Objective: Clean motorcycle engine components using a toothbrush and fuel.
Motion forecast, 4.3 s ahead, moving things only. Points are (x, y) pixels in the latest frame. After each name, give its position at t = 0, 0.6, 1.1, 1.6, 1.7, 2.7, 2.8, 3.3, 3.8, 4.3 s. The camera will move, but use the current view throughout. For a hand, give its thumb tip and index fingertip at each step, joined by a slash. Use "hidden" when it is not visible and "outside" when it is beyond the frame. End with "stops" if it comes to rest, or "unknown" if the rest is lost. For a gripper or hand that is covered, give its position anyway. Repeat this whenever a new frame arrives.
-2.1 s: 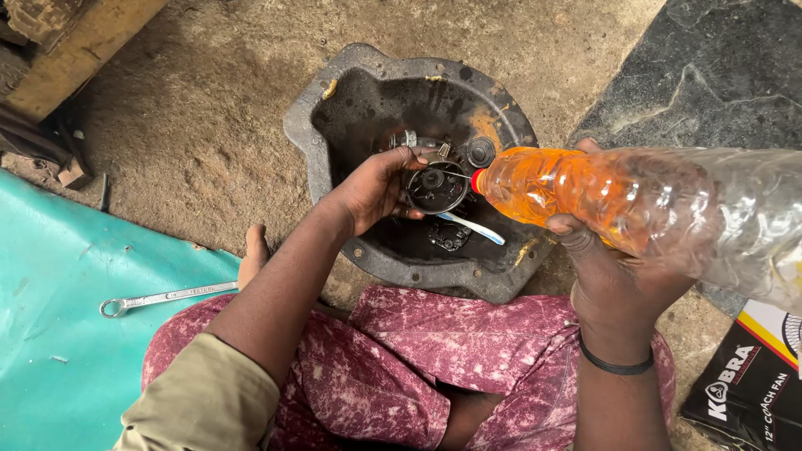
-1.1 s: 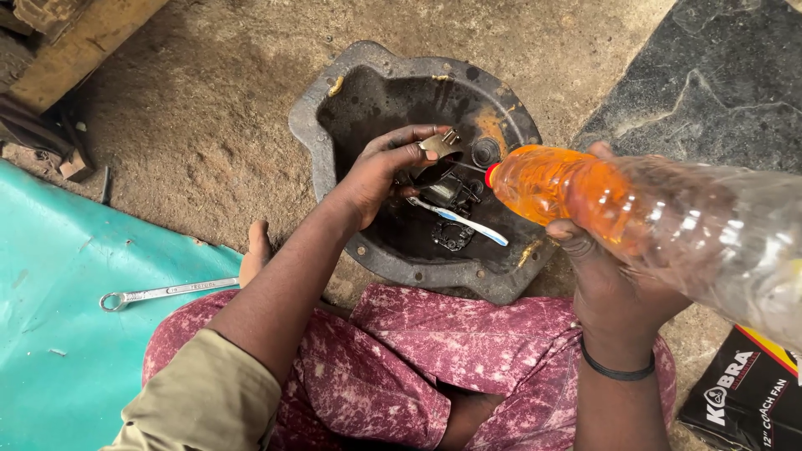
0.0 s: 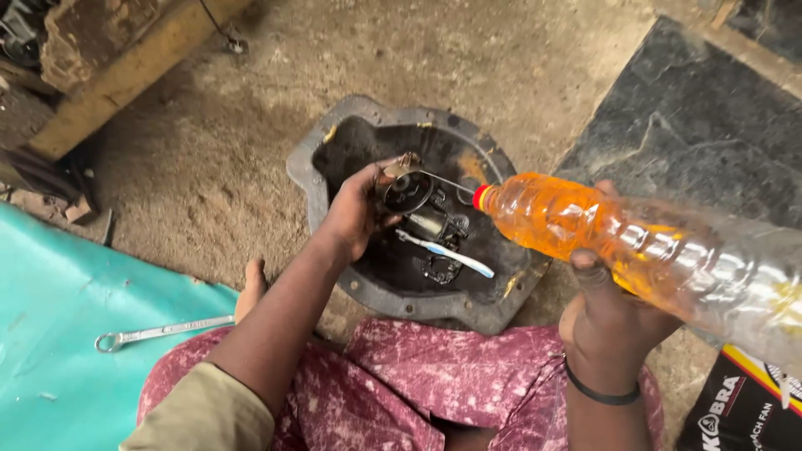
plastic fuel bottle with red cap: (645, 251) (664, 258) (658, 258) (661, 256) (661, 257) (652, 258) (651, 258) (655, 254) (634, 263) (636, 251)
round metal end cap: (406, 188) (411, 189) (415, 200) (418, 202) (418, 203) (410, 196) (410, 196) (418, 200) (422, 202) (423, 211)
left hand: (380, 168)/(402, 161) (394, 167)/(408, 168) (395, 189)/(420, 169) (401, 189)/(425, 173) (398, 188)/(425, 173) (422, 202)/(425, 179) (422, 203)/(426, 180) (407, 182)/(419, 173) (406, 177)/(419, 181) (427, 199)/(428, 190)
right hand: (578, 253)/(664, 227) (573, 247)/(675, 216) (576, 253)/(683, 221) (571, 254)/(676, 222) (572, 255)/(684, 221) (567, 252)/(673, 218) (566, 254)/(672, 219) (565, 244)/(671, 212) (531, 266)/(604, 215) (527, 241)/(604, 204)

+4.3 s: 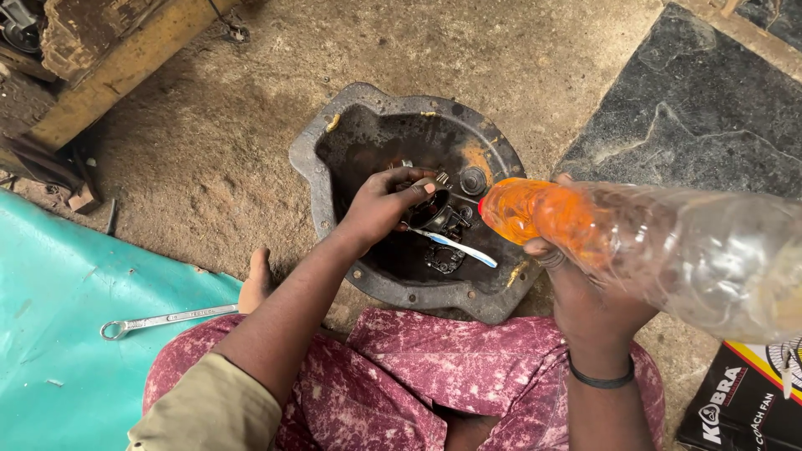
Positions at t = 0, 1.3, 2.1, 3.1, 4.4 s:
plastic fuel bottle with red cap: (645, 241) (645, 224) (651, 245) (629, 254) (622, 211)
round metal end cap: (426, 200) (419, 188) (423, 184) (428, 198) (433, 186)
left hand: (431, 189)/(432, 180) (395, 171)/(419, 160) (402, 161)/(416, 166) (409, 168)/(426, 175) (430, 220)/(453, 155)
right hand: (533, 231)/(613, 193) (567, 239)/(661, 186) (556, 230)/(691, 193) (529, 250)/(606, 202) (672, 198)/(618, 191)

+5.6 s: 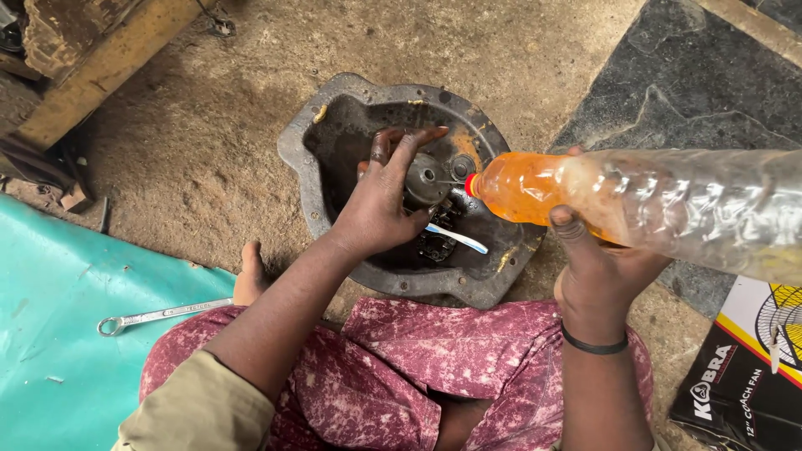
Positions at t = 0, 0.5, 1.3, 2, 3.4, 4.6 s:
plastic fuel bottle with red cap: (645, 200) (641, 204) (632, 198) (610, 189) (620, 279) (631, 285)
round metal end cap: (426, 180) (426, 184) (429, 185) (390, 166) (390, 160) (494, 238)
left hand: (427, 218)/(439, 127) (414, 211)/(458, 141) (424, 207)/(466, 140) (410, 189)/(377, 122) (402, 187)/(382, 121) (468, 278)/(503, 197)
right hand: (559, 210)/(658, 166) (555, 213)/(650, 166) (575, 207)/(654, 165) (646, 176)/(588, 172) (619, 286)/(574, 251) (473, 265)/(543, 185)

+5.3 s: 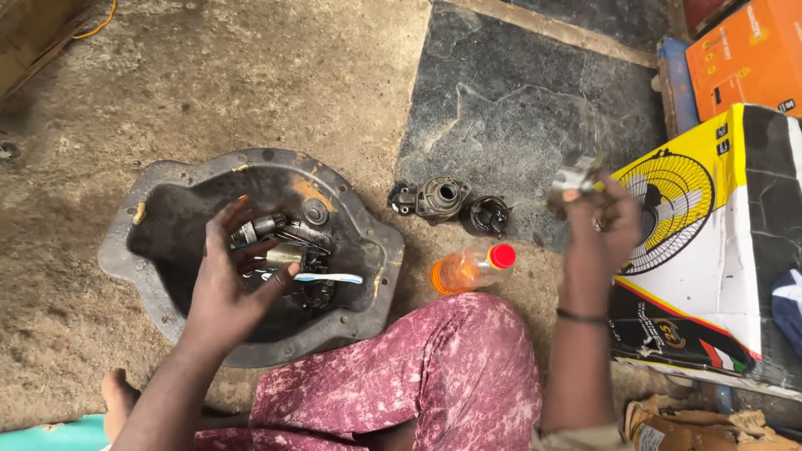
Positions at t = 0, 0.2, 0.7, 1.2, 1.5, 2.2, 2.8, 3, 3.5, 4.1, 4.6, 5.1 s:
round metal end cap: (578, 183) (547, 226) (529, 227) hidden hidden hidden hidden hidden hidden hidden hidden hidden
cast metal starter housing: (442, 198) (442, 198) (442, 198) (442, 198) (442, 198) (453, 200) (383, 146) (310, 170) (257, 195) (254, 199) (244, 214) (243, 209)
left hand: (294, 271)/(240, 202) (292, 269)/(253, 213) (285, 259)/(268, 230) (286, 263)/(272, 240) (289, 268)/(275, 248) (293, 273)/(278, 249) (289, 263)/(285, 242) (250, 261)/(239, 229) (231, 264)/(239, 249) (221, 261)/(231, 254) (230, 258)/(240, 261) (255, 264)/(230, 251)
right hand: (570, 193)/(599, 176) (530, 225)/(559, 218) (552, 214)/(582, 213) (396, 188)/(406, 176) (432, 192)/(433, 199) (440, 209)/(440, 204) (408, 168)/(394, 176) (357, 198)/(341, 207) (337, 223)/(317, 230) (319, 243)/(314, 242) (303, 260)/(301, 254) (303, 250)/(298, 247)

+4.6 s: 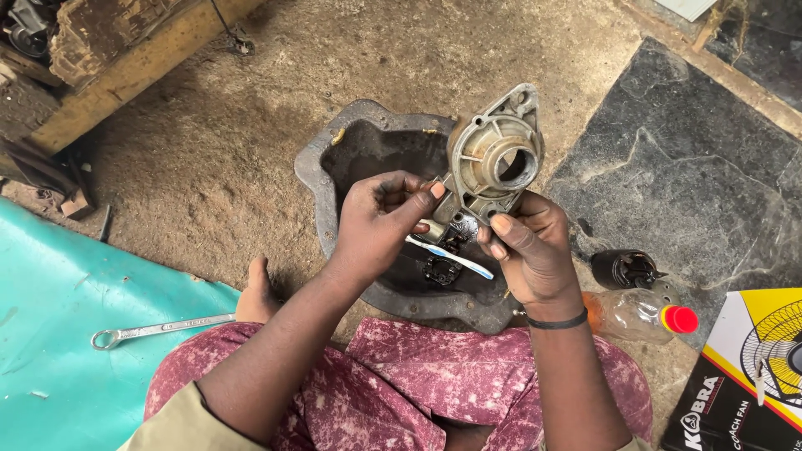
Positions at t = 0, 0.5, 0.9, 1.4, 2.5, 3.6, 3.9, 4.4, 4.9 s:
cast metal starter housing: (494, 157) (498, 152) (443, 165) (396, 221) (393, 248) (401, 248) stops
white and blue toothbrush: (450, 256) (450, 256) (438, 246) (459, 252) (430, 225) (437, 229) (424, 221) (447, 199) (484, 220)
left hand: (435, 191)/(433, 197) (461, 205)/(436, 185) (418, 183)/(398, 151) (374, 207)/(373, 174) (374, 225)/(376, 189) (383, 231)/(380, 195) (383, 233)/(381, 196) (384, 231)/(381, 188) (387, 231)/(381, 188)
right hand: (501, 220)/(495, 215) (503, 211)/(491, 207) (448, 252)/(458, 242) (472, 268)/(471, 253) (444, 239)/(447, 234) (448, 235)/(452, 239) (435, 232)/(437, 224) (460, 211)/(461, 205) (499, 230)/(500, 227)

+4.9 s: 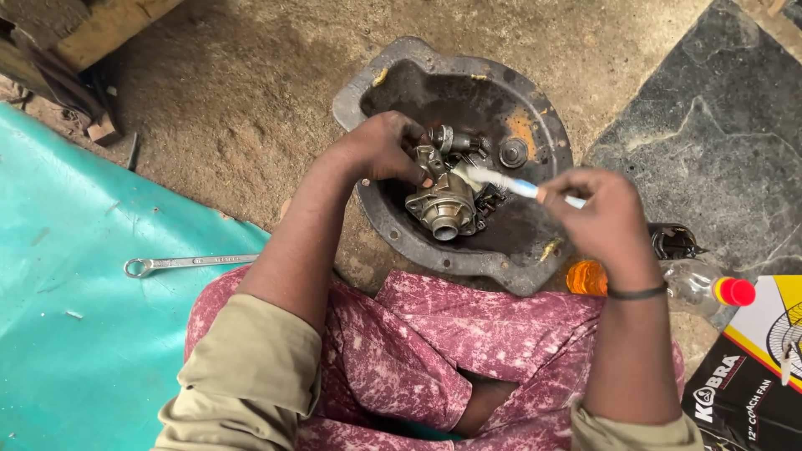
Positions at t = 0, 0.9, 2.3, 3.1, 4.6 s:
cast metal starter housing: (442, 204) (433, 191) (436, 186) (449, 172) (427, 180)
white and blue toothbrush: (523, 188) (508, 217) (448, 191) (431, 181) (468, 216)
left hand: (425, 187)/(422, 143) (429, 162)/(412, 142) (421, 130)/(400, 144) (419, 133)/(412, 151) (423, 125)/(399, 107)
right hand: (541, 199)/(543, 196) (528, 230)/(530, 236) (450, 216)/(454, 210) (420, 211)/(431, 214) (479, 234)/(478, 223)

